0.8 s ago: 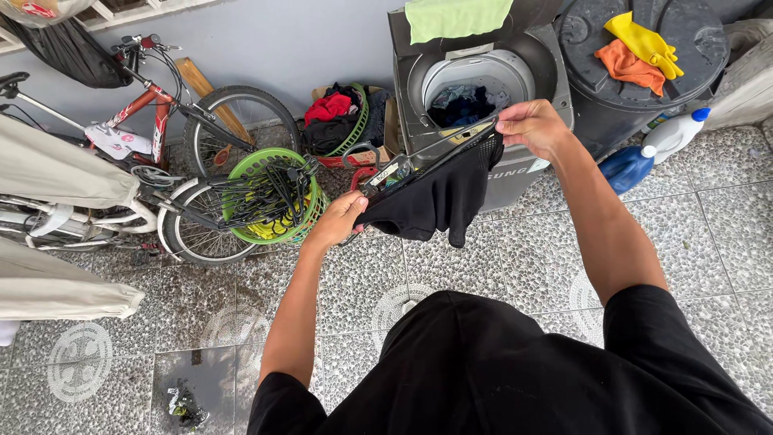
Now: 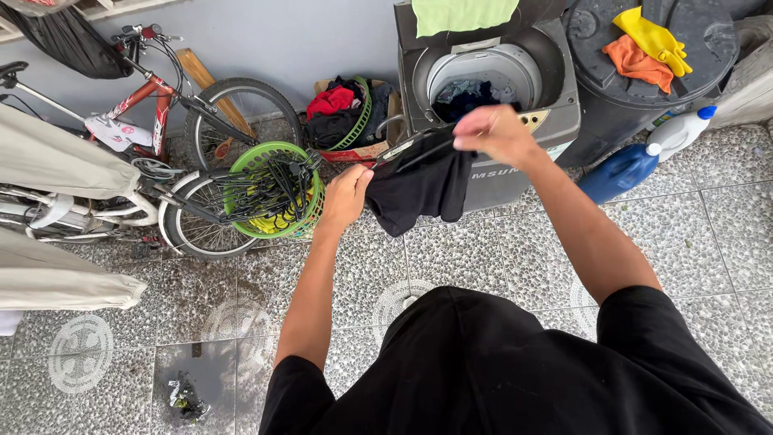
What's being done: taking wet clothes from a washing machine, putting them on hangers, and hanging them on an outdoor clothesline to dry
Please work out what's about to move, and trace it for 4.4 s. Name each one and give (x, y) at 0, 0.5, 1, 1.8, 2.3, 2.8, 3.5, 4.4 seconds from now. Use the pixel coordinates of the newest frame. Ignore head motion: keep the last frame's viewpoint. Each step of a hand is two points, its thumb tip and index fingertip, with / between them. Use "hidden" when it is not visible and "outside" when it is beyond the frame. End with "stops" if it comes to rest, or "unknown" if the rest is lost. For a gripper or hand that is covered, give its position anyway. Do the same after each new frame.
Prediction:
black sleeveless top: (420, 190) (421, 186) (431, 187) (340, 218) (205, 253) outside outside outside
black hanger with white label: (406, 150) (425, 132) (433, 109) (291, 143) (107, 175) outside hidden hidden
left hand: (370, 169)/(364, 185) (368, 153)/(371, 149) (348, 154)/(346, 143) (232, 227)/(232, 242) (71, 280)/(57, 280) outside unknown
right hand: (461, 137)/(461, 124) (490, 135)/(490, 128) (506, 113)/(502, 106) (384, 152)/(373, 103) (229, 146)/(200, 110) outside unknown

